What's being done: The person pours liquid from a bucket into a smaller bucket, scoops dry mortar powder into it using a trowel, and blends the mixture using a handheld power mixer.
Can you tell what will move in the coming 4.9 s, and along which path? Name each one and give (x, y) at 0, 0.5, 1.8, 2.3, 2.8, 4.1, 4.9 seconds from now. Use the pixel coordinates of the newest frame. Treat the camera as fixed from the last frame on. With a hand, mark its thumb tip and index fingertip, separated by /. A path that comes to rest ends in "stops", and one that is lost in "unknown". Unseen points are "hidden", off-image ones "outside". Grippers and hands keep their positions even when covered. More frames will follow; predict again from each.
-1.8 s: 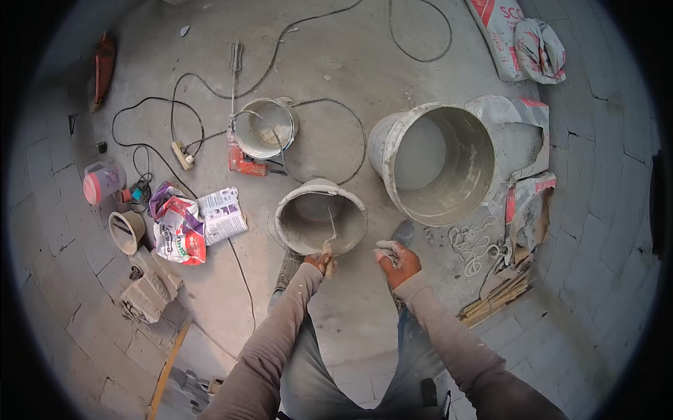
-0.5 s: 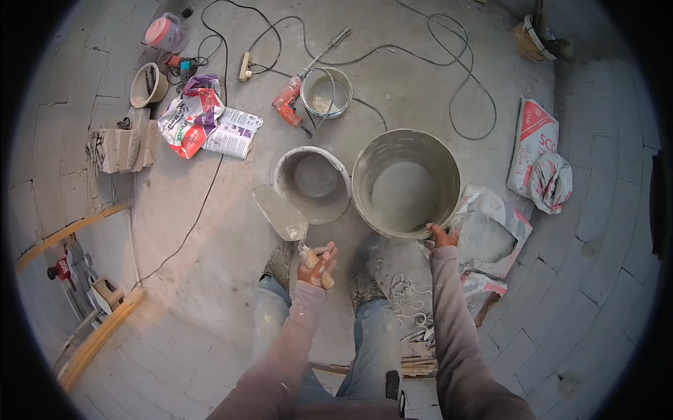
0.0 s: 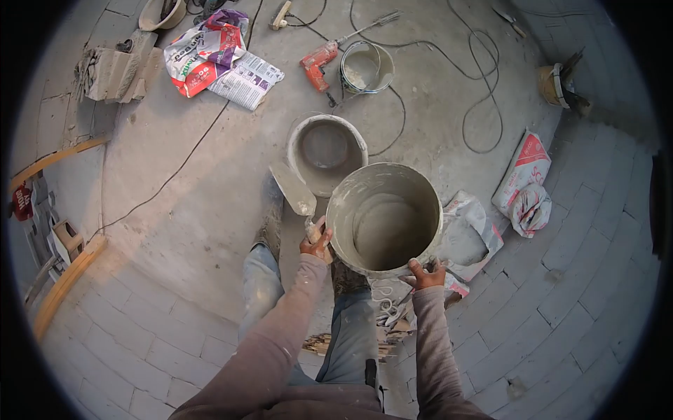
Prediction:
large mortar-stained bucket: (384, 219) (356, 207) (355, 197) (355, 198) (356, 198) (359, 200) (407, 203)
metal trowel: (299, 199) (277, 192) (278, 177) (276, 177) (276, 176) (278, 179) (346, 163)
left hand: (330, 230)/(323, 218) (305, 219)/(302, 210) (301, 202)/(301, 197) (299, 202)/(300, 196) (301, 202)/(300, 196) (301, 204)/(303, 198) (371, 211)/(362, 195)
right hand: (412, 260)/(428, 255) (374, 240)/(390, 237) (364, 217)/(388, 222) (364, 219)/(387, 224) (364, 217)/(388, 224) (366, 223)/(386, 225) (442, 245)/(442, 242)

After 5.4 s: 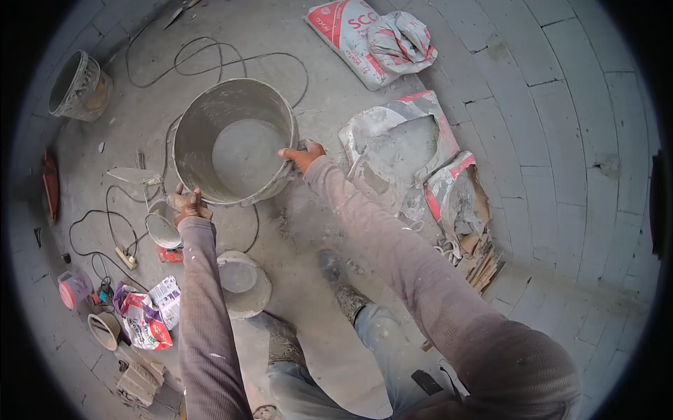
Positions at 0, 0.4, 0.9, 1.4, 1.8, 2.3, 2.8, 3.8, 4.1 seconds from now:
small white-rimmed mixing bucket: (242, 283) (242, 283) (242, 283) (242, 283) (242, 283) (242, 283) (242, 283) (233, 289) (254, 297)
metal trowel: (141, 177) (150, 162) (162, 251) (177, 338) (181, 336) (191, 362) (177, 310) (183, 305) (217, 299)
left hand: (197, 190)/(180, 184) (200, 171)/(184, 167) (207, 264)/(196, 260) (220, 352)/(208, 349) (224, 353)/(211, 346) (234, 373)/(223, 367) (213, 323)/(206, 321) (225, 321)/(220, 323) (266, 326)/(259, 326)
right hand: (283, 154)/(307, 145) (292, 143)/(313, 134) (352, 125)/(365, 107) (374, 357)/(385, 354) (373, 323)/(372, 333) (338, 89)/(354, 59) (354, 375)/(356, 352) (368, 369)/(377, 350) (386, 361)/(394, 341)

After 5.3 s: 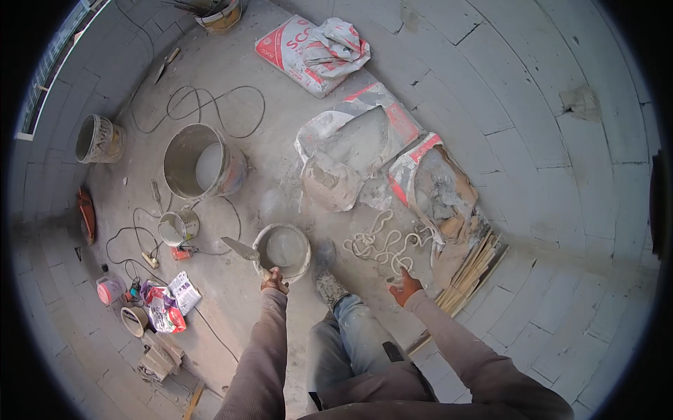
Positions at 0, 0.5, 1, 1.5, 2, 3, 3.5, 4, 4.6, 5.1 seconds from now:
metal trowel: (246, 252) (262, 285) (287, 174) (292, 147) (294, 134) (289, 126) (302, 92) (290, 144) (315, 133) (301, 114)
torn-open bag of mortar powder: (355, 145) (355, 145) (355, 145) (354, 144) (357, 129) (355, 134) (363, 119) (353, 123) (355, 132) (355, 130)
left hand: (275, 269)/(274, 269) (307, 299)/(302, 299) (315, 186)/(305, 185) (313, 165)/(308, 166) (319, 155)/(316, 158) (316, 147)/(312, 149) (331, 118)/(326, 121) (324, 160)/(322, 165) (349, 147)/(345, 151) (337, 133)/(333, 137)
right hand: (389, 288)/(402, 269) (450, 252)/(461, 240) (354, 190)/(359, 198) (343, 190)/(349, 200) (349, 192)/(352, 204) (347, 177)/(345, 177) (361, 163)/(360, 160) (355, 125)/(357, 124) (355, 112)/(351, 104) (348, 90)/(349, 96)

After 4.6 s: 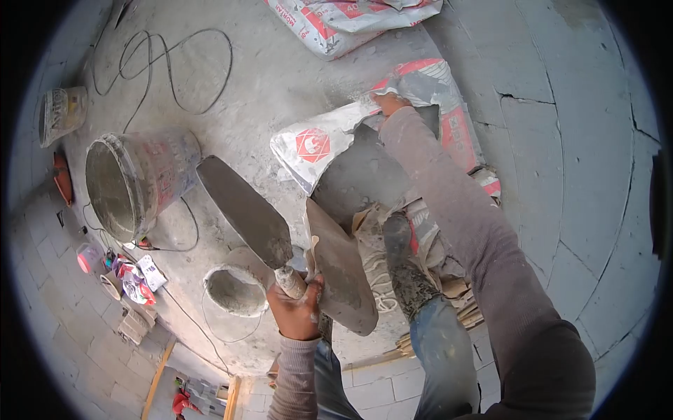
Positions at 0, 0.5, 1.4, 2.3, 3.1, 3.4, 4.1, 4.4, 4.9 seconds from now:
small white-rimmed mixing bucket: (236, 290) (236, 290) (236, 290) (237, 287) (323, 308) (295, 284) (291, 275) stops
metal trowel: (254, 223) (217, 187) (417, 222) (354, 170) (359, 207) (317, 262) (295, 287) (289, 277) (332, 232)
torn-open bag of mortar powder: (368, 163) (369, 159) (354, 170) stops
left hand: (320, 279)/(309, 287) (299, 245)/(289, 251) (367, 349)/(342, 326) (254, 300)/(254, 296) (328, 327)/(315, 321) (305, 307)/(293, 304) (305, 298)/(294, 298) (305, 295)/(292, 296) (303, 297)/(290, 294)
right hand: (379, 124)/(376, 99) (374, 79)/(376, 83) (407, 272)/(414, 260) (355, 186)/(365, 178) (400, 234)/(412, 226) (363, 281)/(381, 278) (316, 290)/(323, 280) (317, 280)/(314, 273) (376, 253)/(375, 249)

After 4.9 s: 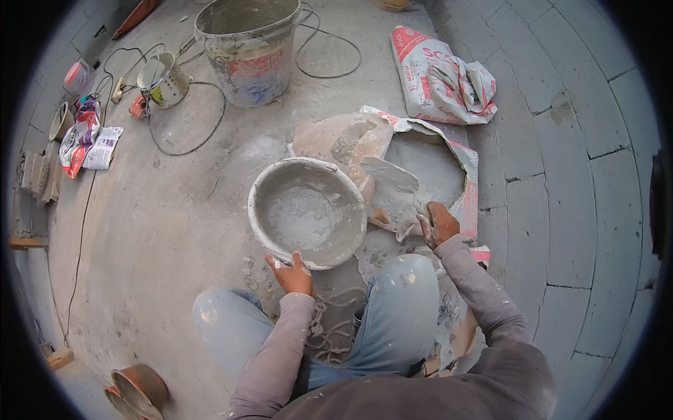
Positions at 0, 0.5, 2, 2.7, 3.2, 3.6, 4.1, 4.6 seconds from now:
metal trowel: (396, 180) (413, 176) (347, 214) (321, 200) (426, 200) (400, 208) (386, 214) (418, 179)
right hand: (421, 222)/(427, 212) (412, 194)/(418, 193) (388, 226)/(394, 231) (363, 220)/(358, 207) (437, 228)/(445, 222) (399, 227)/(406, 223) (388, 206)/(392, 214) (447, 212)/(447, 218)

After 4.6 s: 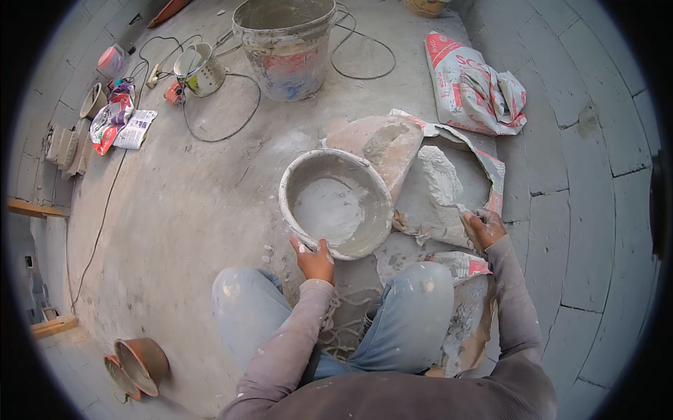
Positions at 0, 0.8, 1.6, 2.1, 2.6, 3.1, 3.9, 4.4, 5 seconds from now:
metal trowel: (443, 182) (336, 193) (449, 204) (413, 196) (414, 204) (440, 185) (344, 184) (335, 188) (347, 203)
right hand: (468, 216)/(468, 224) (383, 212)/(374, 202) (441, 222)/(448, 223) (404, 205)/(415, 204) (417, 203)/(424, 206) (462, 220)/(466, 218) (392, 208)/(380, 195) (363, 202)/(359, 193) (399, 226)/(392, 214)

